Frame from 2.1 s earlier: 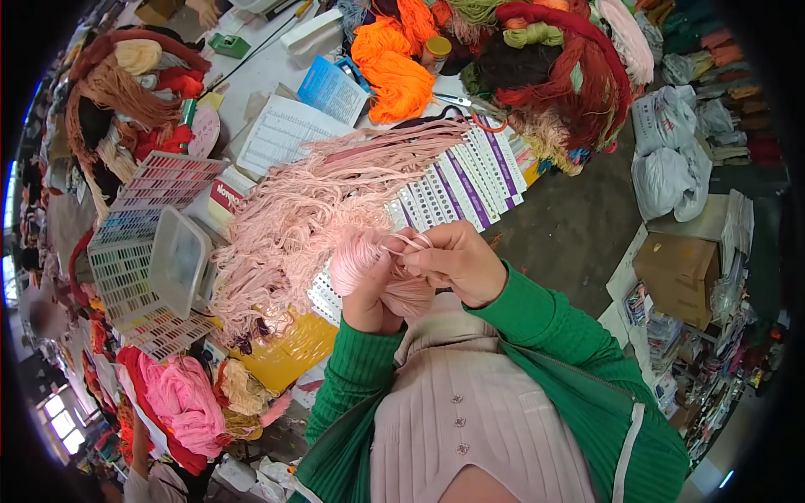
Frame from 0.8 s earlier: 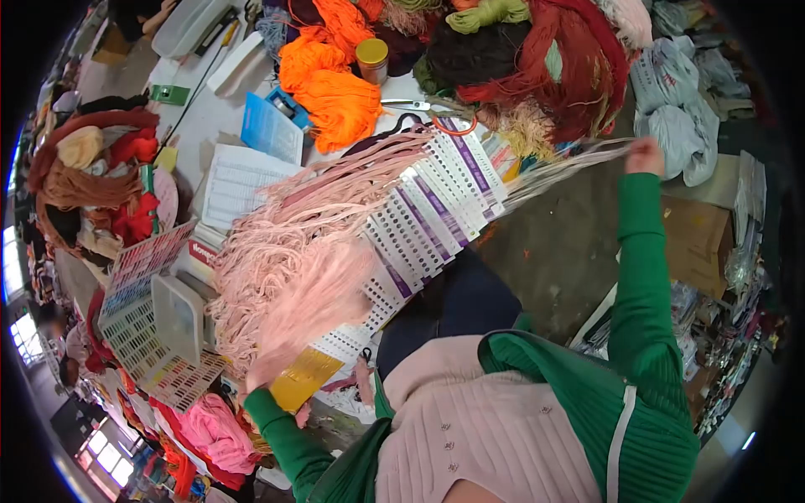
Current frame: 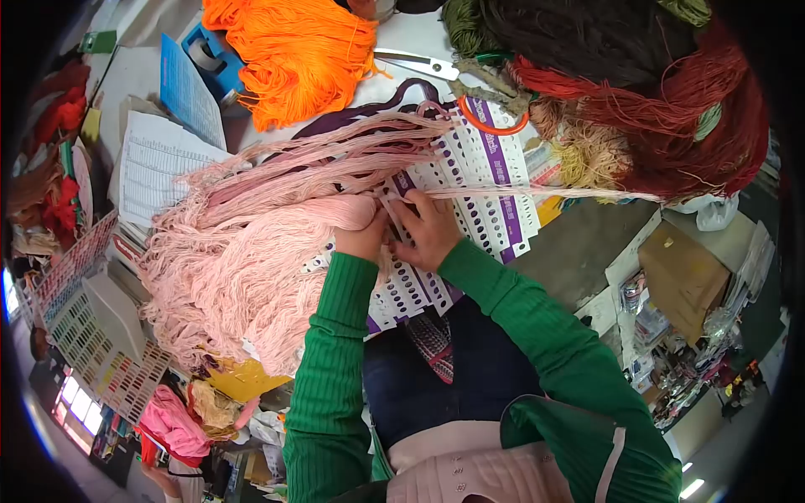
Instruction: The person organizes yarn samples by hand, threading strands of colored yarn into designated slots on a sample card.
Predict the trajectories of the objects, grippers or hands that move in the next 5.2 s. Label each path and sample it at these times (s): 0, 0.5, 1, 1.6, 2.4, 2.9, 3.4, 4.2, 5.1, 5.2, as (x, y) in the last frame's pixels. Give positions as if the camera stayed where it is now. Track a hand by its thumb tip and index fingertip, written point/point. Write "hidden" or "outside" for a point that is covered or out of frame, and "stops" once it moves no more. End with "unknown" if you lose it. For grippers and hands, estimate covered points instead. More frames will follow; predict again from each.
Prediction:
pale pink yarn skein: (337, 216) (319, 232) (347, 223) (319, 234) (307, 243) (319, 220) (165, 394) outside outside outside
pale pink yarn strands: (516, 192) (511, 178) (477, 178) (462, 178) (454, 177) (463, 183) (297, 277) hidden hidden hidden
left hand: (385, 211)/(387, 206) (336, 226)/(345, 214) (398, 234)/(398, 200) (357, 247)/(353, 203) (318, 258)/(328, 239) (346, 223)/(340, 205) (155, 420)/(152, 374) outside outside outside
right hand: (404, 234)/(399, 201) (403, 217)/(399, 200) (407, 202)/(399, 198) (406, 198)/(400, 188) (404, 205)/(395, 189) (389, 218)/(391, 186) (387, 218)/(381, 182) outside outside outside

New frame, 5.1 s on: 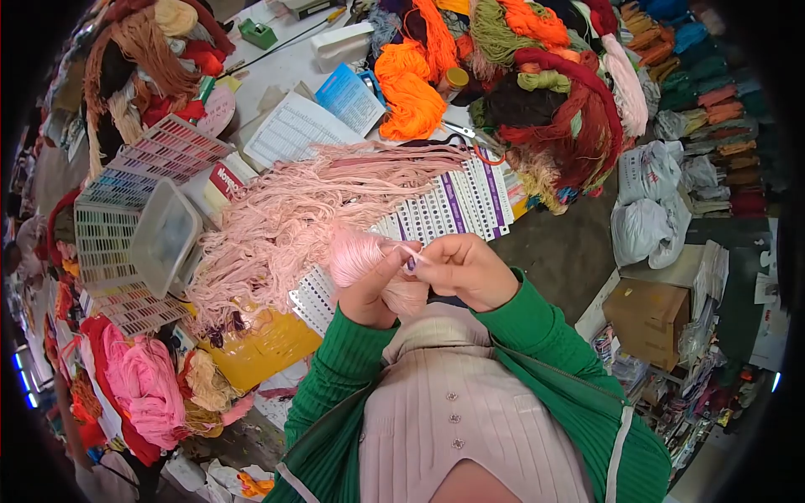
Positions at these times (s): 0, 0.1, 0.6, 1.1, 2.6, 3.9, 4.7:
pale pink yarn skein: (360, 259) (361, 263) (379, 272) (377, 266) (409, 185) (417, 180) (410, 215)
pale pink yarn strands: (410, 251) (413, 242) (434, 248) (438, 244) (495, 172) (485, 176) hidden
left hand: (383, 253)/(409, 244) (375, 260)/(413, 245) (373, 260)/(423, 245) (393, 273)/(422, 247) (444, 180)/(443, 184) (433, 184)/(428, 183) (416, 215)/(426, 209)
right hand: (428, 260)/(415, 267) (439, 253)/(423, 259) (428, 274)/(422, 275) (431, 267)/(419, 269) (466, 174)/(467, 173) (449, 192)/(450, 176) (449, 215)/(452, 216)

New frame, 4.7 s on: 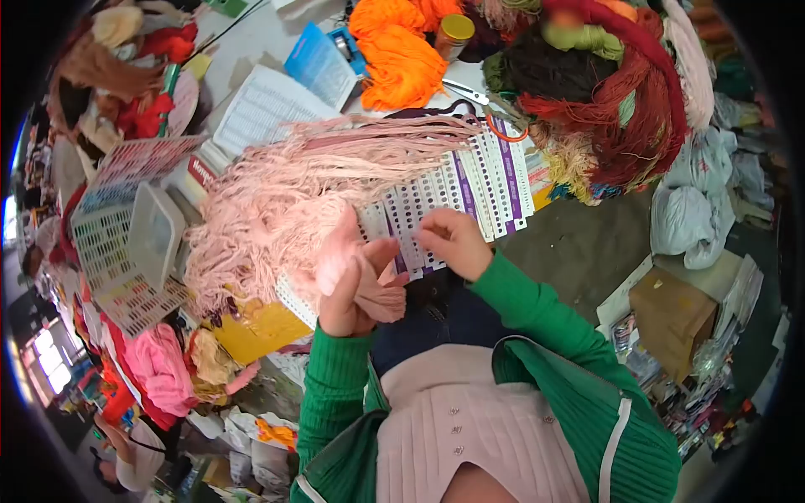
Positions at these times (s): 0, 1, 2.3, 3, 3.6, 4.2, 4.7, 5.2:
pale pink yarn skein: (348, 258) (288, 361) (279, 353) (282, 353) (286, 354) (293, 347) (315, 293) (283, 262)
pale pink yarn strands: hidden hidden (316, 353) (329, 337) (339, 339) (349, 338) (380, 279) (638, 154)
left hand: (351, 263)/(378, 241) (321, 375)/(351, 347) (301, 357)/(332, 337) (271, 349)/(323, 322) (278, 350)/(343, 330) (282, 342)/(343, 321) (286, 290)/(292, 278) (272, 255)/(286, 245)
right hand: (419, 238)/(423, 239) (355, 372)/(348, 372) (335, 373)/(325, 371) (334, 357)/(324, 351) (337, 363)/(340, 360) (334, 359)/(336, 361) (435, 292)/(433, 282) (630, 158)/(624, 152)

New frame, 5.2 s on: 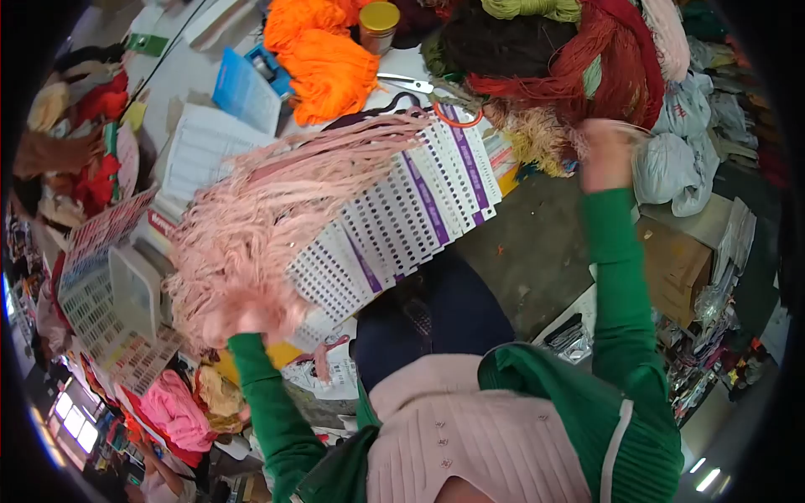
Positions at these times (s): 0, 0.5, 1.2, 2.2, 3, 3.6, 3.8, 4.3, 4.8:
pale pink yarn skein: (252, 306) (374, 174) (372, 164) (365, 172) (311, 285) (261, 400) (254, 418) (252, 428) (244, 433)
pale pink yarn strands: (610, 130) (460, 140) (458, 143) (463, 148) hidden hidden hidden hidden hidden
pale pink yarn strands: hidden hidden hidden hidden hidden hidden (286, 420) (288, 435) (278, 436)
left hand: (239, 303)/(251, 288) (416, 164)/(405, 164) (406, 159)/(406, 158) (397, 174)/(391, 171) (299, 304)/(329, 271) (273, 414)/(304, 366) (254, 425)/(292, 397) (273, 438)/(300, 421) (254, 440)/(280, 420)
right hand: (601, 134)/(593, 129) (421, 156)/(425, 152) (416, 186)/(413, 153) (417, 170)/(414, 155) (397, 228)/(398, 217) (316, 406)/(311, 403) (308, 432)/(302, 427) (303, 453)/(298, 447) (302, 448)/(285, 438)

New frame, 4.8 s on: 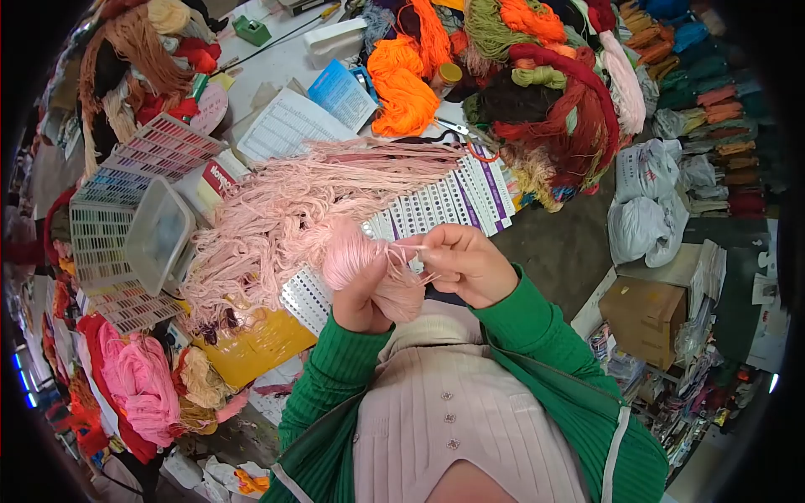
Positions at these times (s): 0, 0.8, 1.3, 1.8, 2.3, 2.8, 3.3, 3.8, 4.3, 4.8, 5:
pale pink yarn skein: (356, 262) (356, 256) (296, 267) (398, 187) (425, 179) (425, 176) (403, 183) (375, 196) (393, 233) (369, 261) (361, 265)
pale pink yarn strands: (407, 249) (411, 236) (520, 202) (529, 169) (511, 176) (512, 176) (482, 173) hidden hidden hidden hidden
left hand: (377, 256)/(408, 239) (372, 249)/(407, 231) (207, 300)/(209, 294) (434, 183)/(435, 187) (451, 187)/(447, 180) (438, 179)/(440, 180) (405, 181)/(402, 179) (386, 203)/(377, 206) (389, 224)/(419, 210) (385, 261)/(416, 241) (386, 273)/(407, 245)
right hand: (433, 254)/(415, 249) (412, 247)/(404, 250) (600, 185)/(603, 191) (478, 169)/(478, 168) (462, 182)/(463, 170) (463, 182)/(463, 170) (457, 185)/(456, 169) (454, 192)/(456, 173) (435, 234)/(426, 236) (434, 263)/(424, 260) (424, 272)/(415, 268)

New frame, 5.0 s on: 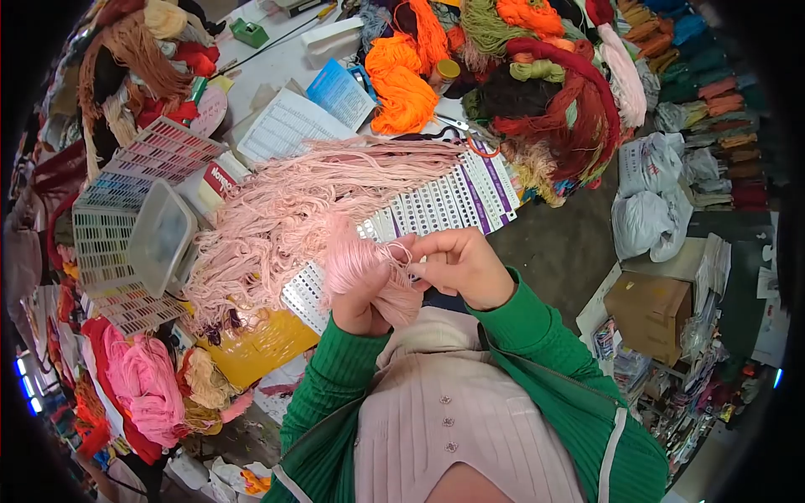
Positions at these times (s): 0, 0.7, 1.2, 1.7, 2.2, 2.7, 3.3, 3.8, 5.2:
pale pink yarn skein: (357, 262) (342, 257) (343, 260) (357, 257) (366, 235) (328, 234) (435, 169) (434, 169) (356, 187)
pale pink yarn strands: (400, 253) (394, 233) (396, 236) (416, 246) (462, 196) (574, 161) (514, 168) (509, 170) (405, 167)
left hand: (381, 269)/(403, 241) (370, 265)/(393, 233) (357, 266)/(390, 231) (363, 257)/(395, 231) (343, 241)/(342, 229) (335, 223)/(338, 219) (461, 171)/(456, 170) (448, 169)/(452, 170) (312, 167)/(324, 166)
right hand: (421, 268)/(411, 264) (399, 258)/(388, 255) (408, 251)/(400, 254) (410, 273)/(406, 271) (508, 190)/(505, 187) (541, 163)/(540, 161) (470, 176)/(469, 163) (472, 174)/(470, 165) (453, 178)/(455, 165)

